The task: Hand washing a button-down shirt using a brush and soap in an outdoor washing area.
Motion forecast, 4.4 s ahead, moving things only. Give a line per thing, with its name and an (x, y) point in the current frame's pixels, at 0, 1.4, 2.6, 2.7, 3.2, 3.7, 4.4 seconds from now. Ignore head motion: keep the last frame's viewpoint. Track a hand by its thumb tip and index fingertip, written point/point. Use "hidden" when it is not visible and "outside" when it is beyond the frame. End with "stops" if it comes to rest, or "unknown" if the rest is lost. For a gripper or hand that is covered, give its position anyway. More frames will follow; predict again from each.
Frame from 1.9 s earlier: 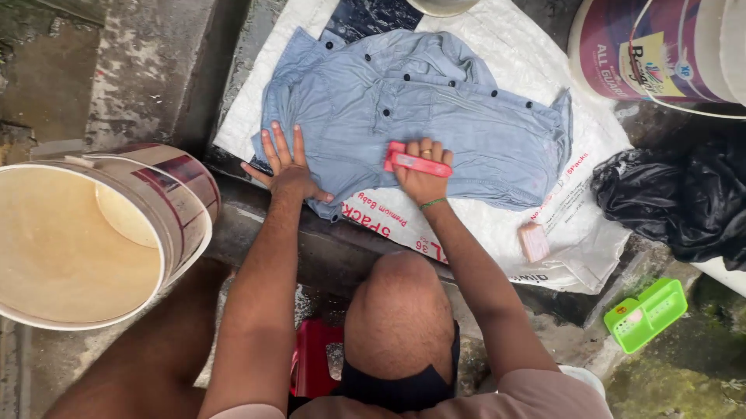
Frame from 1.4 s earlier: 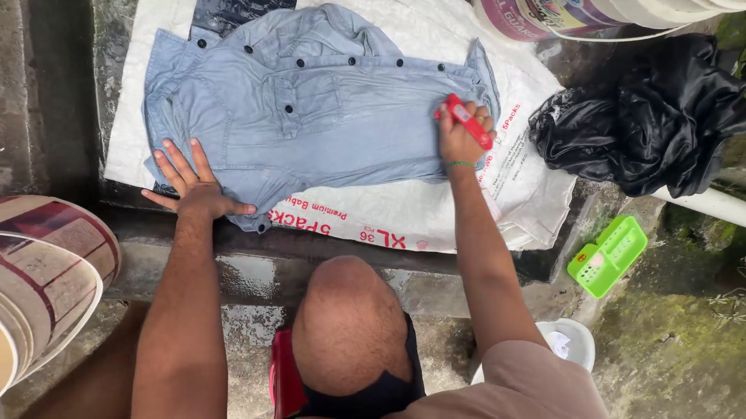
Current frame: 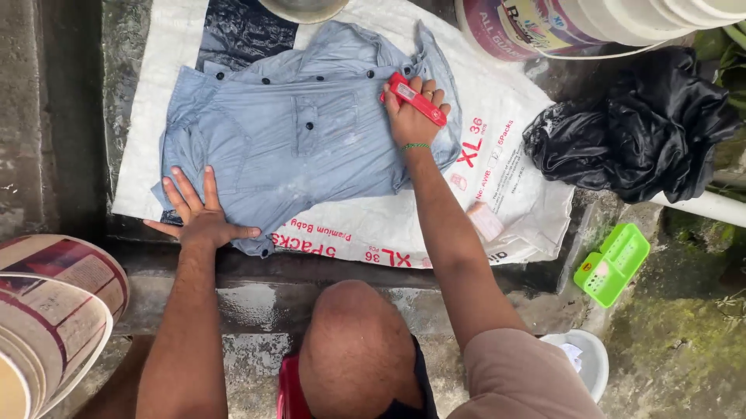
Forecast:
light blue button-down shirt: (309, 134) (306, 122) (298, 99) (292, 100) (302, 80) (298, 78) (307, 94)
red scrub brush: (416, 100) (219, 166) (281, 44) (274, 70) (272, 118) (282, 131) (279, 177)
left hand: (266, 234)/(206, 164) (265, 233)/(221, 175) (229, 137)/(237, 104) (229, 139)/(236, 107) (197, 124)/(225, 87) (232, 162)/(230, 97) (223, 137)/(213, 61)
right hand: (385, 86)/(413, 86) (178, 141)/(199, 116) (263, 45)/(273, 28) (251, 74)/(257, 58) (250, 140)/(255, 127) (255, 154)/(262, 140) (248, 164)/(252, 149)

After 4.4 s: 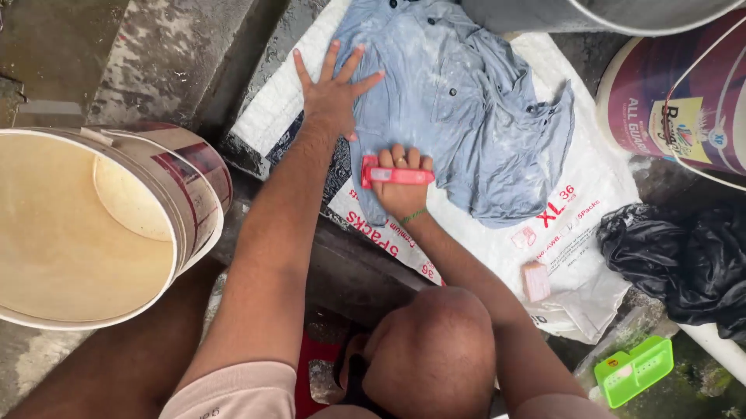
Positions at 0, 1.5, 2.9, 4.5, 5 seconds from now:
light blue button-down shirt: (449, 111) (447, 136) (452, 120) hidden hidden
red scrub brush: (395, 175) (472, 209) (477, 279) (451, 288) (439, 290)
left hand: (351, 115)/(383, 46) (369, 192)/(372, 186) (375, 177)/(373, 155) unknown
right hand: (373, 151)/(384, 139) (500, 192)/(480, 180) (462, 276)/(493, 266) (430, 286)/(465, 266) (414, 286)/(453, 267)

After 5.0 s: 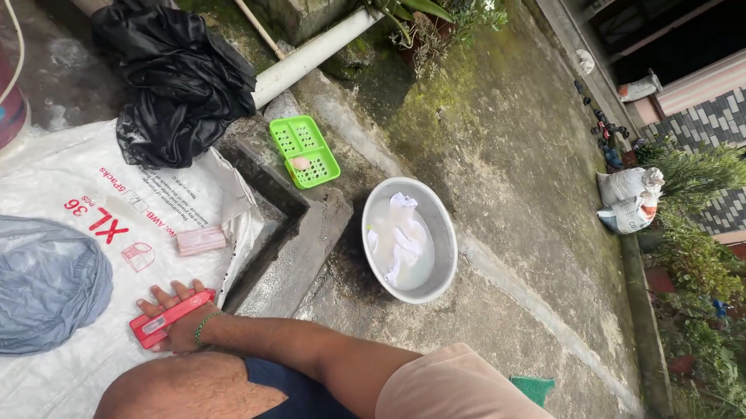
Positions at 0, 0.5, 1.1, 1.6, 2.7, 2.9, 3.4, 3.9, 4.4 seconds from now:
light blue button-down shirt: hidden (31, 277) outside outside outside outside outside outside outside
red scrub brush: (171, 318) (189, 311) (168, 289) (170, 286) outside outside (62, 411) (164, 263) (134, 295)
right hand: (153, 355)/(138, 305) (172, 339)/(151, 293) (179, 305)/(158, 259) (182, 305)/(166, 255) outside outside (130, 405)/(94, 394) (182, 274)/(165, 232) (117, 299)/(94, 274)

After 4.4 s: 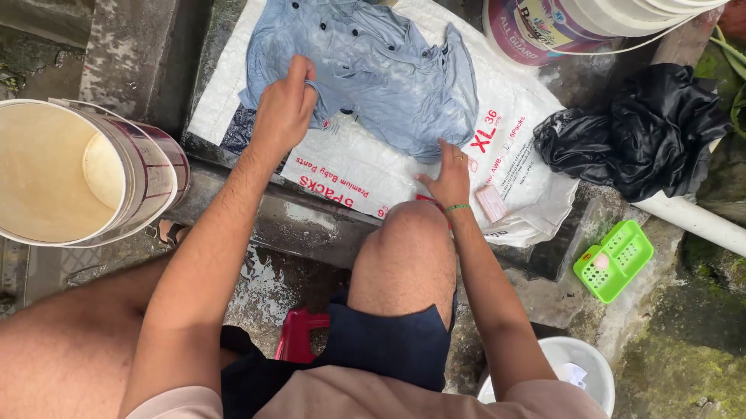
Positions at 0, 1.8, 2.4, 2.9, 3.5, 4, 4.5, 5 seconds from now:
light blue button-down shirt: (356, 76) hidden hidden (480, 109) (391, 94) (377, 90) (369, 85) (370, 91)

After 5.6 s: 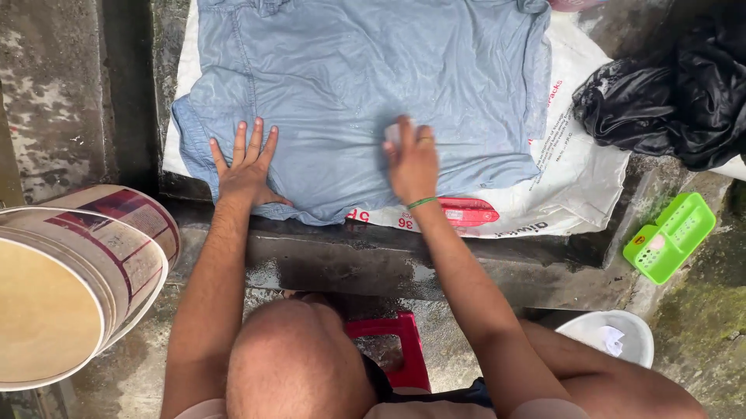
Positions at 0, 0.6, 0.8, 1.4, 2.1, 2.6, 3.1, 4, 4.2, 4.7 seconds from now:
light blue button-down shirt: (361, 99) (366, 100) (365, 99) (360, 104) (353, 114) (360, 104) (362, 105) (365, 106) stops
pinkish soap bar: (394, 135) (333, 150) (411, 89) (461, 1) outside outside (290, 70) (381, 139) (410, 145) (476, 158)
right hand: (412, 143)/(431, 122) (356, 156)/(362, 136) (400, 117)/(398, 98) (417, 35)/(422, 11) (385, 18)/outside outside (296, 95)/(297, 69) (377, 157)/(381, 143) (484, 83)/(501, 86) (501, 116)/(519, 111)

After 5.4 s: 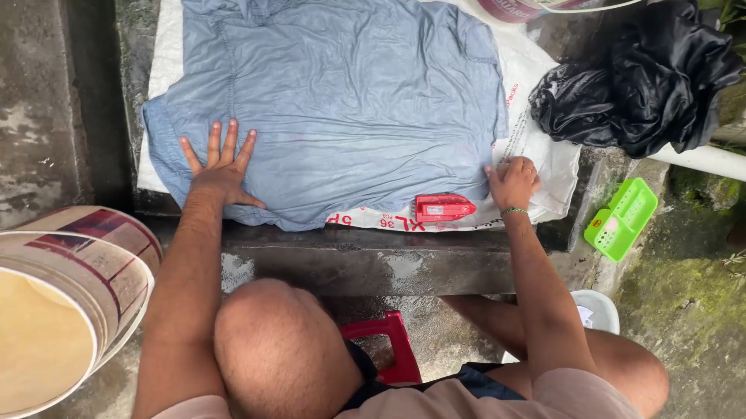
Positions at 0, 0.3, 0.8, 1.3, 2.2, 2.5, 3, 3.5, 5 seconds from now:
light blue button-down shirt: (332, 111) (321, 113) (314, 113) (318, 124) (311, 126) (309, 123) (302, 111) (309, 120) (323, 111)
red scrub brush: (444, 208) (431, 204) (250, 196) (282, 207) (349, 195) (357, 197) (341, 181) (247, 166) (418, 64)
left hand: (261, 217)/(246, 136) (258, 211)/(245, 135) (242, 217)/(230, 140) (243, 226)/(228, 140) (248, 227)/(227, 140) (248, 222)/(228, 133) (245, 221)/(222, 130) (238, 223)/(218, 132) (250, 216)/(226, 125)
right hand: (477, 176)/(493, 170) (426, 216)/(423, 187) (279, 199)/(242, 181) (309, 204)/(281, 189) (365, 202)/(341, 179) (362, 203)/(337, 180) (358, 191)/(331, 167) (270, 187)/(248, 145) (367, 73)/(404, 48)

